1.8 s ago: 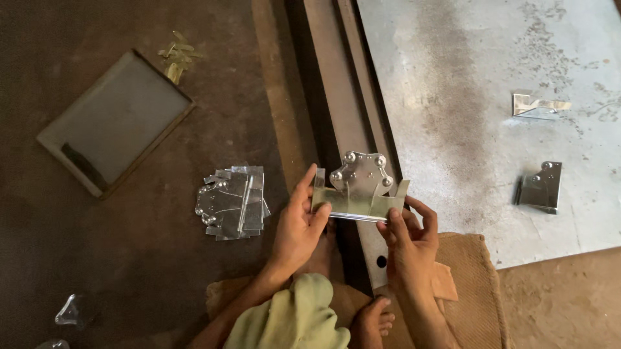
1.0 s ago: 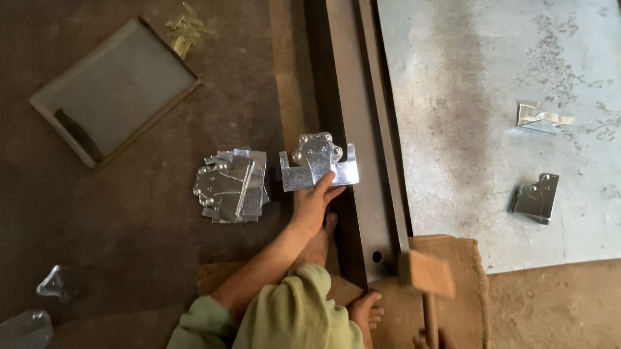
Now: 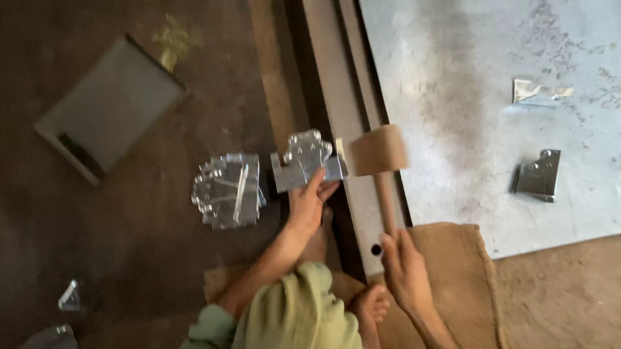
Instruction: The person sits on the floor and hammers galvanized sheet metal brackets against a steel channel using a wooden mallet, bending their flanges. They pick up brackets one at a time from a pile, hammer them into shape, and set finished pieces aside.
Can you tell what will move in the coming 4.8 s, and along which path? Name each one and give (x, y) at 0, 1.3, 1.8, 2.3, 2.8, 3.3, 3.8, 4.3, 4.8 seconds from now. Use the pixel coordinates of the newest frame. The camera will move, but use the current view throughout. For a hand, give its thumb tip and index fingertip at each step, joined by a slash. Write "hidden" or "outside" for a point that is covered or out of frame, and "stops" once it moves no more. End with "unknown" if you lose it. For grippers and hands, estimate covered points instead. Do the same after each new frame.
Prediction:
wooden mallet: (379, 161) (443, 222) (419, 188) (423, 184) (353, 188) (382, 235) (397, 183) (401, 171) (372, 197)
galvanized sheet metal bracket: (309, 163) (322, 202) (321, 203) (326, 191) (335, 194) (348, 190) (348, 189) (348, 187) (336, 188)
left hand: (321, 173)/(321, 166) (332, 183)/(334, 170) (330, 183)/(333, 171) (326, 175)/(327, 163) (327, 203)/(329, 194) (332, 196)/(331, 191) stops
right hand: (389, 241)/(387, 246) (400, 281)/(406, 283) (399, 260)/(394, 271) (416, 265)/(409, 279) (374, 262)/(384, 261) (402, 303)/(414, 308) (392, 252)/(395, 251) (395, 255)/(395, 266) (397, 275)/(399, 276)

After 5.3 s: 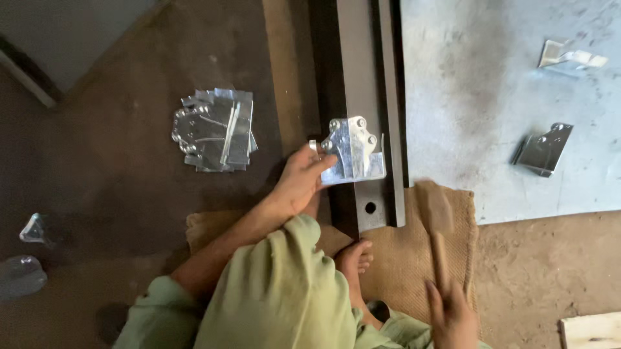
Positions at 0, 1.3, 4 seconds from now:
left hand: (333, 157)/(333, 151) (332, 129)/(326, 105) unknown
right hand: (427, 278)/(435, 282) (354, 163)/(380, 125) unknown

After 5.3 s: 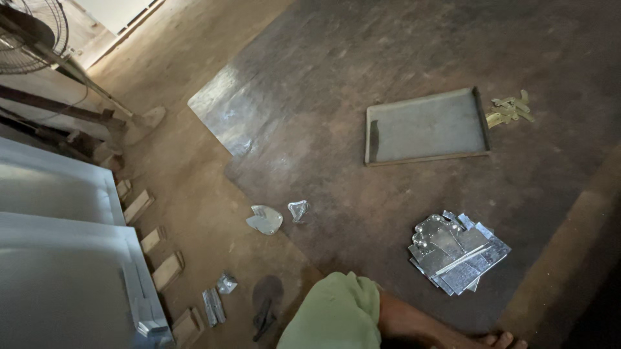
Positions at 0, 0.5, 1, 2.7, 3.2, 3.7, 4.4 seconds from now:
galvanized sheet metal bracket: (457, 253) (462, 249) (466, 250) outside (545, 292) (571, 319) (583, 333)
left hand: outside/(568, 343) (474, 288)/(461, 234) (459, 273)/(443, 217) (554, 347)/(561, 338) (566, 323)/(557, 318) outside/(570, 335) outside/(592, 345)

